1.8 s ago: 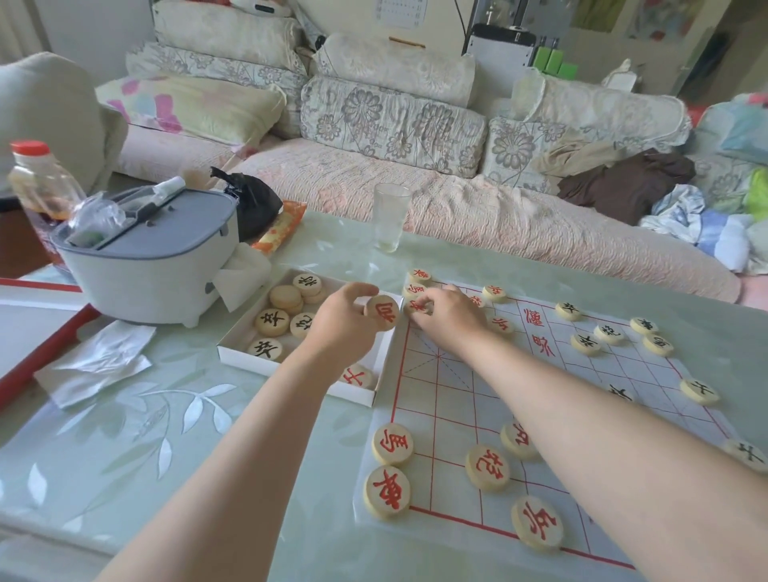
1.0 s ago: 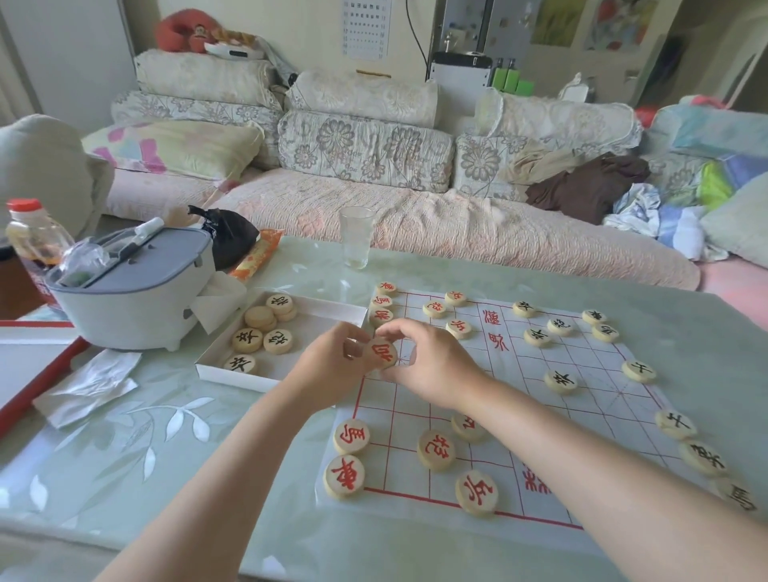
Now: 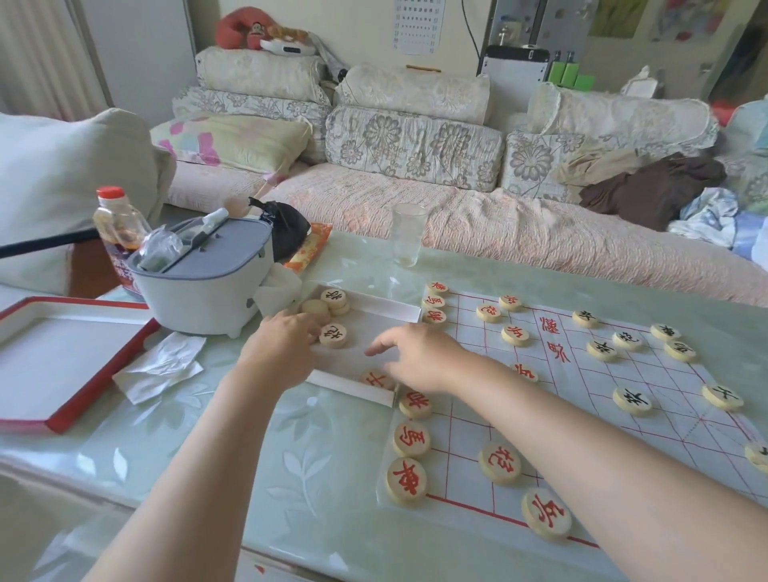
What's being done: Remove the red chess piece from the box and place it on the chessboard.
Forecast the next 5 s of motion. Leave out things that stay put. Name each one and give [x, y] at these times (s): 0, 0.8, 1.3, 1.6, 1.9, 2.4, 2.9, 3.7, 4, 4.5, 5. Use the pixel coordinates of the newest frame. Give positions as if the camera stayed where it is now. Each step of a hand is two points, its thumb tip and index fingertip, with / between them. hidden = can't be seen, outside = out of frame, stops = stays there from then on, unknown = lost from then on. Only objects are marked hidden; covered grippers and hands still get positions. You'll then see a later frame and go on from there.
red advisor chess piece: [378, 380] [303, 327] [276, 328] [296, 330] [329, 342] [358, 363] [385, 348] [439, 356] [434, 368] [425, 375] [425, 375]
black elephant chess piece: hidden hidden hidden [325, 311] [358, 337] [385, 336] [474, 374] [476, 409] [476, 409] [476, 409] [489, 390]
left hand: [300, 345]/[319, 329] [304, 316]/[294, 322] [268, 318]/[266, 320] [283, 317]/[285, 314] [317, 329]/[327, 319] [342, 350]/[364, 344] [390, 348]/[385, 346] [443, 352]/[436, 350] [425, 388]/[422, 366] [428, 378]/[435, 370] [471, 363]/[468, 348]
right hand: [382, 364]/[363, 348] [311, 318]/[309, 310] [309, 313]/[305, 303] [332, 299]/[318, 298] [355, 342]/[348, 330] [374, 346]/[375, 319] [461, 385]/[457, 348] [437, 376]/[445, 351] [433, 371]/[436, 360] [459, 366]/[450, 361] [476, 394]/[478, 376]

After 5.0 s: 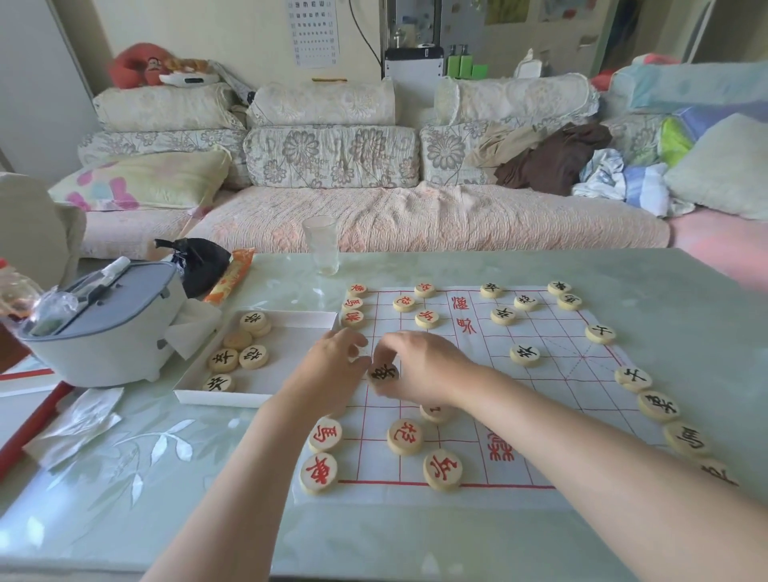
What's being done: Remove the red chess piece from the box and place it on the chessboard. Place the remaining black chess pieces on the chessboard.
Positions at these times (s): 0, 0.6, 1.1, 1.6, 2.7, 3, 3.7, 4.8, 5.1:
black elephant chess piece: [384, 374] [520, 354] [634, 306] [587, 306] [584, 316] stops
black general chess piece: [254, 322] [254, 322] [254, 322] [254, 322] [254, 322] [254, 322] [253, 327] [233, 360] [233, 360]
left hand: [369, 354]/[367, 342] [503, 342]/[503, 344] [606, 331]/[614, 318] [610, 344]/[619, 330] [316, 340]/[314, 324] [254, 355]/[246, 340] [229, 359]/[236, 339] [218, 370]/[216, 353] [206, 364]/[219, 328]
right hand: [372, 381]/[376, 365] [515, 365]/[515, 352] [625, 308]/[633, 303] [584, 310]/[593, 304] [369, 326]/[364, 327] [280, 333]/[271, 324] [242, 331]/[243, 319] [264, 335]/[245, 327] [257, 339]/[256, 325]

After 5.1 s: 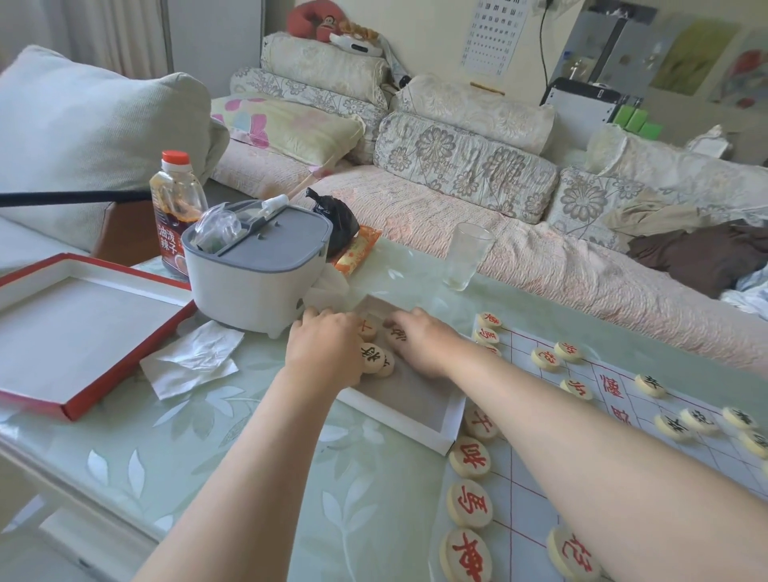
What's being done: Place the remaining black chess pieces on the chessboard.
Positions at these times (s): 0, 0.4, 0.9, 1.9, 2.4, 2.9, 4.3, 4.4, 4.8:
red advisor chess piece: [366, 326] hidden hidden [490, 369] stops
red general chess piece: [396, 332] [384, 310] [415, 324] [475, 353] [501, 362] [502, 397] hidden hidden hidden
black general chess piece: [372, 356] [372, 356] [372, 356] [372, 356] [372, 356] [372, 356] [379, 335] [387, 336] [420, 356]
left hand: [343, 347]/[363, 312] [377, 328]/[384, 314] [337, 332]/[357, 317] [486, 368]/[473, 323] [515, 371]/[490, 330] [463, 379]/[468, 358] [319, 361]/[323, 356] [325, 364]/[326, 362] [366, 339]/[358, 342]
right hand: [387, 336]/[386, 319] [362, 315]/[375, 304] [365, 337]/[357, 327] [488, 373]/[499, 371] [506, 382]/[504, 361] [493, 402]/[512, 397] [364, 330]/[377, 327] [374, 334]/[386, 325] [408, 367]/[420, 345]

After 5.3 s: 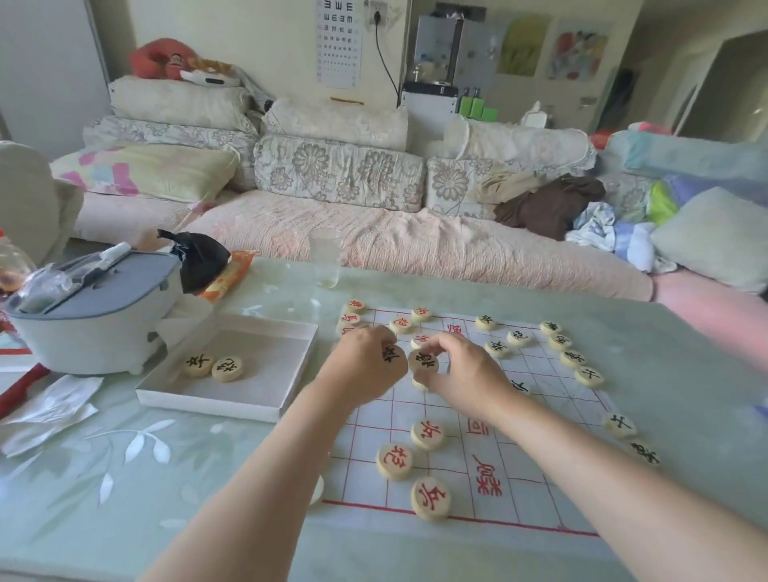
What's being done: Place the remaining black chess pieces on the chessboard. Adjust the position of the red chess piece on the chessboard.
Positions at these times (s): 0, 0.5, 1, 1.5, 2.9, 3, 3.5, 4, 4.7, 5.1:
black general chess piece: [424, 361] [606, 386] [601, 396] stops
black soldier chess piece: [391, 353] [519, 392] [523, 415] [529, 406] hidden hidden hidden hidden hidden [537, 442]
black soldier chess piece: [198, 364] [198, 364] [198, 364] [198, 364] [198, 364] [198, 364] hidden hidden [264, 347] [402, 363]
black cannon chess piece: [228, 367] [228, 367] [228, 367] [228, 367] [228, 367] [228, 367] [228, 367] [237, 368] [301, 357] [458, 378]
left hand: [394, 352]/[391, 350] [529, 392]/[529, 380] [536, 433]/[536, 392] [540, 431]/[534, 393] [427, 389]/[427, 374] [395, 376]/[395, 362] [210, 365]/[220, 343] [203, 375]/[210, 365] [260, 347]/[259, 323] [407, 374]/[409, 338]
right hand: [413, 370]/[420, 353] [598, 391]/[604, 384] [611, 398]/[610, 400] [540, 406]/[535, 404] [478, 409]/[474, 397] [443, 400]/[438, 386] [270, 369]/[263, 349] [219, 379]/[230, 369] [284, 362]/[294, 346] [440, 382]/[451, 367]

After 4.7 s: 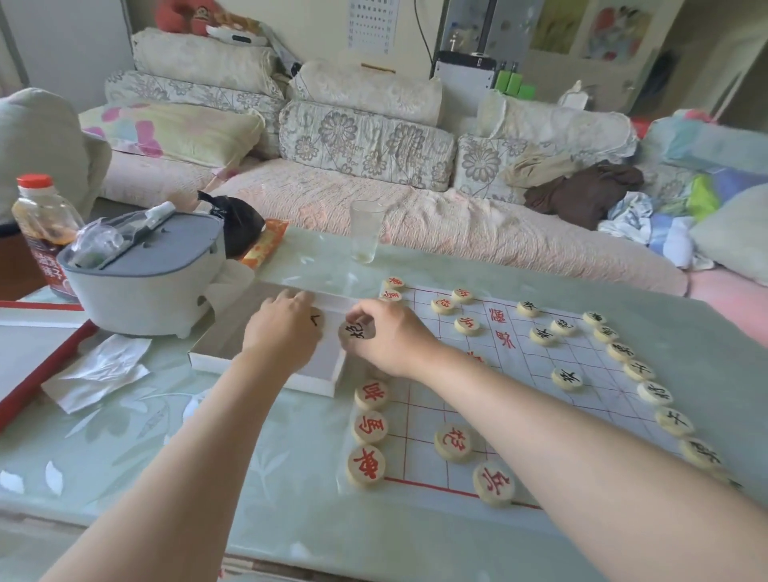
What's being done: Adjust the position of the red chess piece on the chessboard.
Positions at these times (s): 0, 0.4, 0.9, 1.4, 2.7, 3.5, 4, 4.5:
black soldier chess piece: [313, 319] [477, 347] [638, 444] [655, 477] hidden hidden hidden [645, 519]
black cannon chess piece: [355, 331] [518, 363] [676, 446] [663, 487] stops
left hand: [313, 319]/[309, 294] [469, 356]/[471, 319] [625, 451]/[617, 417] [636, 492]/[630, 447] [449, 435]/[465, 419] [503, 504]/[494, 463] [460, 440]/[463, 408] [469, 453]/[463, 408]
right hand: [341, 336]/[348, 320] [505, 367]/[514, 352] [675, 452]/[681, 444] [672, 477]/[666, 458] [506, 490]/[505, 454] [505, 512]/[499, 471] [508, 430]/[511, 407] [482, 426]/[475, 378]

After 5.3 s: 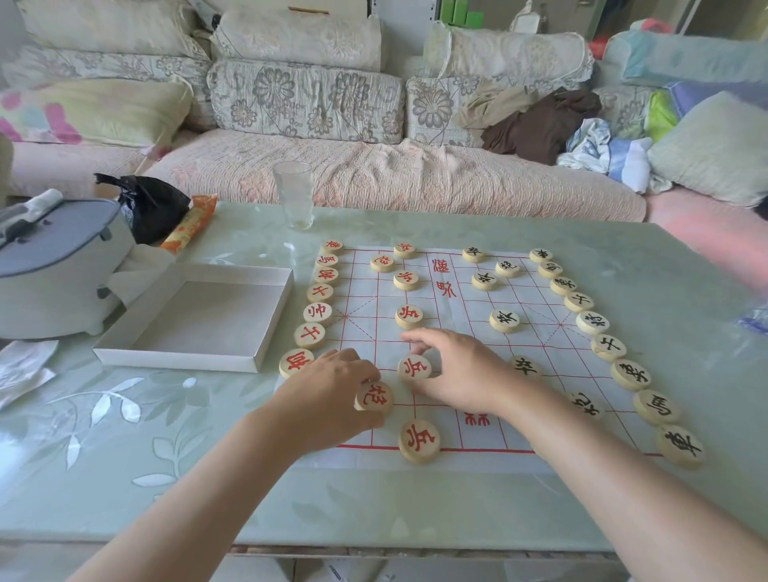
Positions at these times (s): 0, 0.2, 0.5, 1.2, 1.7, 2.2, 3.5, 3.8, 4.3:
left hand: [390, 409]/[387, 368] [391, 409]/[386, 369] [390, 412]/[386, 361] [278, 406]/[286, 379] [260, 458]/[264, 415] [273, 454]/[273, 415] [280, 365]/[291, 353] [278, 367]/[298, 352] [274, 366]/[290, 351]
right hand: [407, 374]/[401, 331] [404, 376]/[401, 337] [403, 374]/[398, 339] [297, 427]/[299, 401] [266, 451]/[280, 425] [270, 456]/[285, 425] [303, 363]/[305, 355] [300, 362]/[304, 350] [301, 355]/[308, 347]

